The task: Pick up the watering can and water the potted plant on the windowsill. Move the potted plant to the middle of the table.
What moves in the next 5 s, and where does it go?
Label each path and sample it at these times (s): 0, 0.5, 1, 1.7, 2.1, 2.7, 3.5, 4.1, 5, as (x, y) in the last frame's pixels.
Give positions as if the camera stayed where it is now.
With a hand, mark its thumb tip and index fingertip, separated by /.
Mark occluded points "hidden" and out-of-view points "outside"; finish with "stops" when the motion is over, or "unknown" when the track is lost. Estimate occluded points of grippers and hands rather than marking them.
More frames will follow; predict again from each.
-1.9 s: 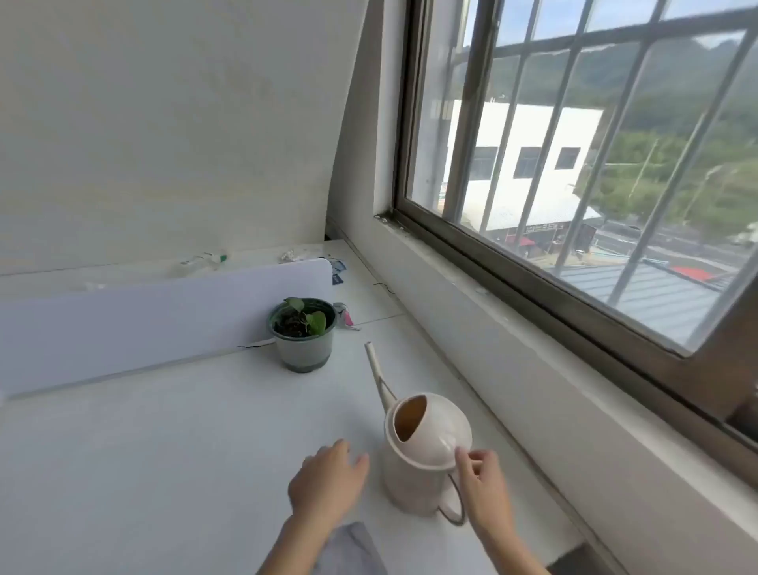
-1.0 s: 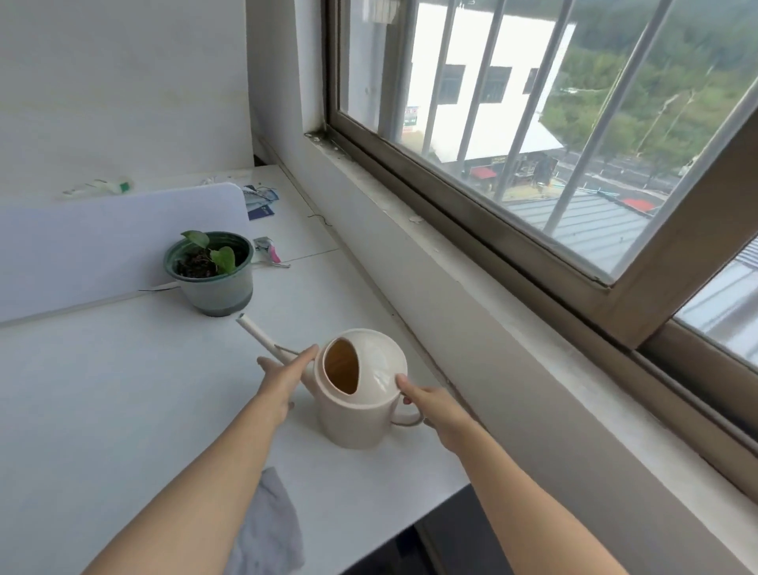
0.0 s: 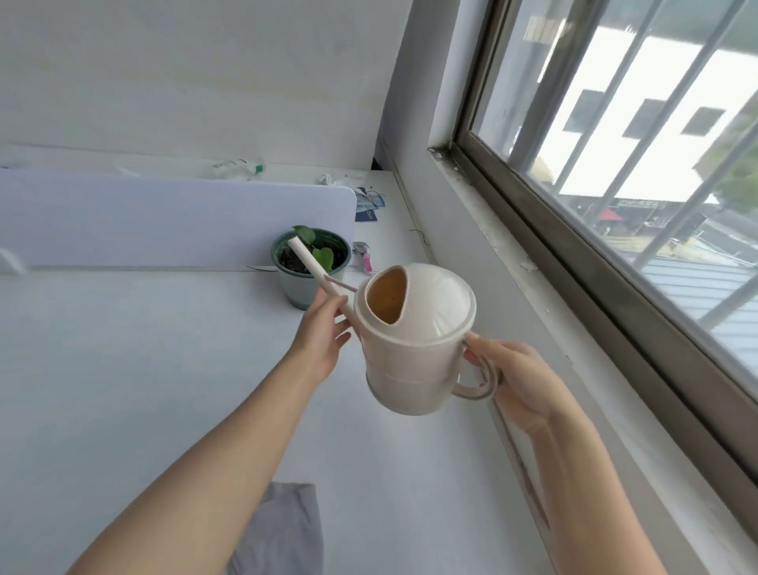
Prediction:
cream watering can: (415, 338) (391, 317) (400, 299) (374, 289) (384, 336) (360, 402) (342, 406) stops
left hand: (347, 295)/(344, 279) (338, 288)/(341, 271) (355, 281)/(365, 262) (331, 270)/(341, 258) (324, 303)/(335, 297) (283, 373)/(286, 355) (232, 395)/(245, 382) (264, 259)/(258, 260) (283, 249)/(268, 253)
right hand: (460, 334)/(455, 352) (427, 306)/(426, 321) (418, 284)/(423, 303) (383, 271)/(386, 296) (424, 324)/(413, 336) (410, 402)/(402, 418) (400, 359)/(391, 360) (353, 275)/(359, 267) (352, 226)/(347, 237)

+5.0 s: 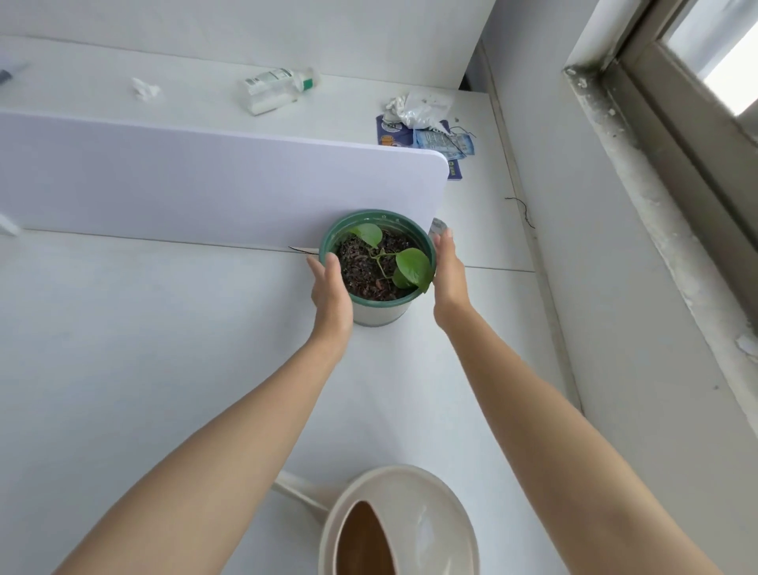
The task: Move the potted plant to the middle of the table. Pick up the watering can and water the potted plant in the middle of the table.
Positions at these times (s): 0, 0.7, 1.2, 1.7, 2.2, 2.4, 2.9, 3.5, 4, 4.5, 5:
cream watering can: (398, 536) (398, 536) (398, 536) (398, 536) (394, 542) (391, 551) outside outside hidden hidden hidden
left hand: (328, 255)/(309, 249) (337, 253)/(307, 251) (157, 446)/(163, 427) (262, 513)/(223, 465) (292, 489)/(253, 434) (281, 485)/(258, 432) outside/(95, 569) outside unknown
right hand: (439, 225)/(424, 229) (445, 236)/(440, 236) (500, 406)/(485, 374) outside/(468, 552) outside outside outside outside unknown

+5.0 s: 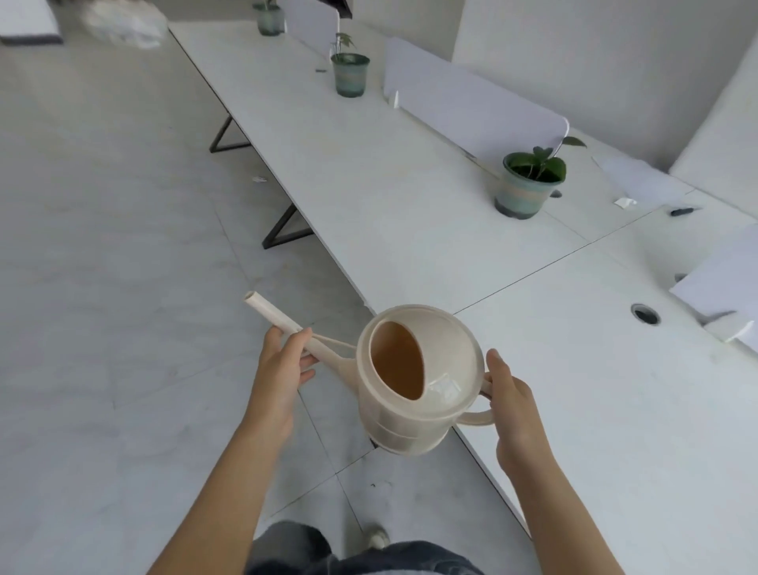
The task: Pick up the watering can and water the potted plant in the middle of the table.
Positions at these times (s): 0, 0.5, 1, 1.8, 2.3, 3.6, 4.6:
cream watering can: (416, 378) (364, 276) (393, 238) (449, 224) (483, 222) (513, 230) (509, 247)
left hand: (304, 325)/(305, 318) (291, 209)/(297, 204) (341, 154)/(347, 146) (440, 135)/(451, 150) (489, 141)/(499, 152) (526, 155)/(513, 160) (526, 153)/(529, 182)
right hand: (490, 351)/(460, 378) (406, 247)/(377, 259) (426, 211)/(401, 212) (458, 183)/(439, 182) (473, 169)/(465, 178) (509, 163)/(497, 161) (497, 179)/(487, 177)

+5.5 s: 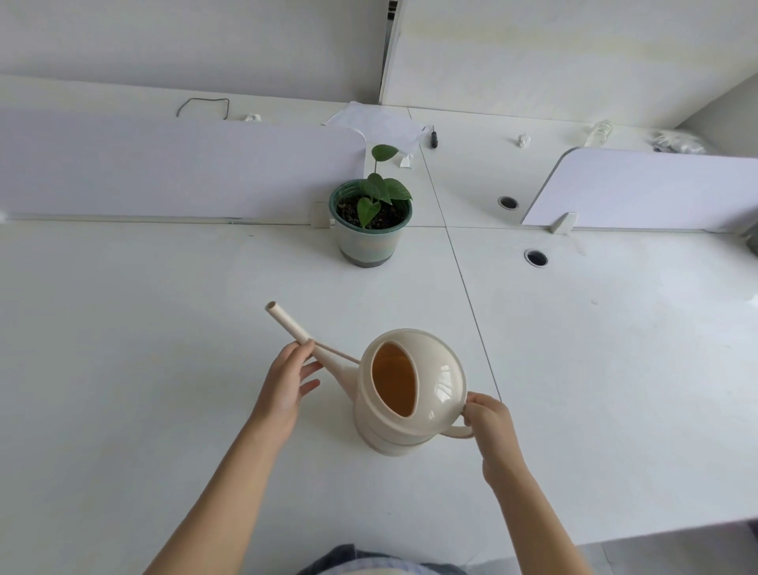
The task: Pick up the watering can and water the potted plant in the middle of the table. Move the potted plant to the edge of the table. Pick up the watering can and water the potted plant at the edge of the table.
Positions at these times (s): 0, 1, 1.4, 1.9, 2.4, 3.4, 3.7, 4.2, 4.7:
cream watering can: (406, 390) (369, 406) (369, 406) (369, 406) (369, 406) (369, 406) (369, 406) (369, 406) (373, 394)
left hand: (310, 339)/(322, 342) (289, 349)/(281, 336) (320, 235)/(314, 227) (333, 185)/(350, 179) (319, 192)/(324, 195) (312, 213)/(315, 221) (228, 277)/(267, 279) (244, 371)/(252, 378) (260, 369)/(269, 369)
right hand: (459, 416)/(467, 412) (442, 381)/(428, 357) (428, 271)/(424, 254) (404, 209)/(404, 204) (416, 205)/(416, 207) (443, 213)/(433, 219) (479, 298)/(440, 310) (424, 400)/(418, 414) (415, 403)/(415, 415)

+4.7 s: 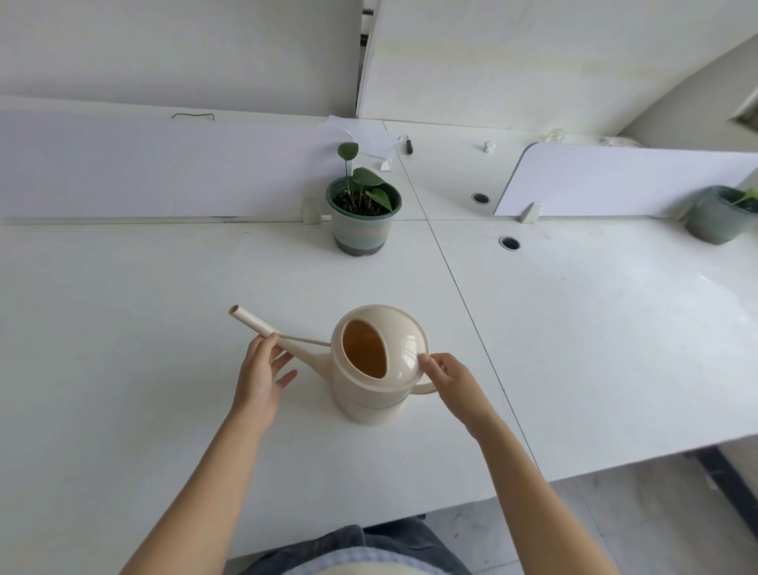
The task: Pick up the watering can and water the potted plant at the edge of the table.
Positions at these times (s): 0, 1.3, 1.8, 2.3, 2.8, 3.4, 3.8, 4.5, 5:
cream watering can: (375, 363) outside outside outside outside outside outside outside outside
left hand: (274, 334)/(284, 333) outside unknown
right hand: (419, 352)/(418, 367) outside outside outside outside outside outside outside outside

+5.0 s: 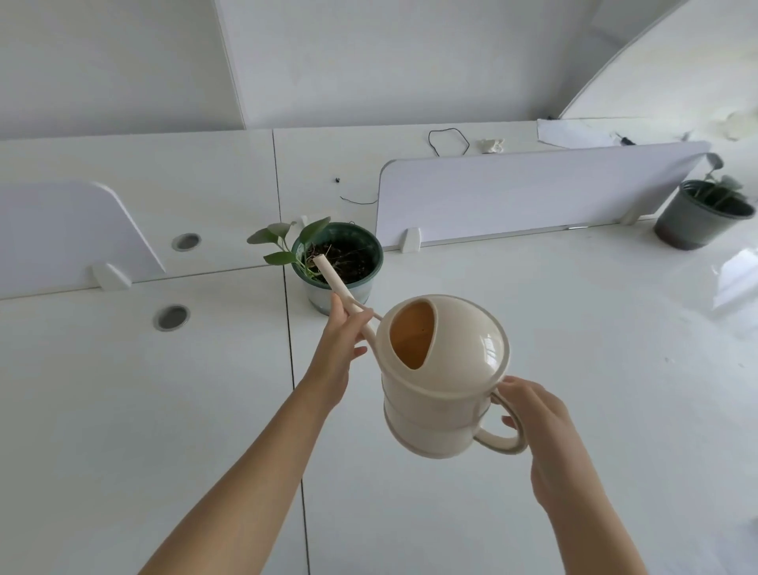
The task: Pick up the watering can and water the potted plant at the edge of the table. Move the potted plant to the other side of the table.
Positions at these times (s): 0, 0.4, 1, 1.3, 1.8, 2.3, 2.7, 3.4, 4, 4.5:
cream watering can: (439, 375) (447, 360) (464, 320) (461, 323) (421, 345) (437, 374) (444, 413) (377, 485) (368, 477) (368, 477)
left hand: (372, 306)/(343, 281) (390, 294)/(355, 281) (417, 266)/(404, 257) (408, 267)/(401, 260) (363, 278)/(349, 270) (383, 298)/(383, 299) (369, 329)/(364, 317) (256, 443)/(265, 426) (231, 470)/(243, 453) (279, 307)/(287, 310)
right hand: (487, 387)/(471, 397) (492, 360)/(488, 376) (504, 306)/(496, 317) (497, 311)/(489, 322) (454, 343)/(447, 361) (464, 372)/(461, 391) (483, 432)/(482, 456) (446, 496)/(460, 507) (434, 429)/(423, 434) (391, 291)/(388, 282)

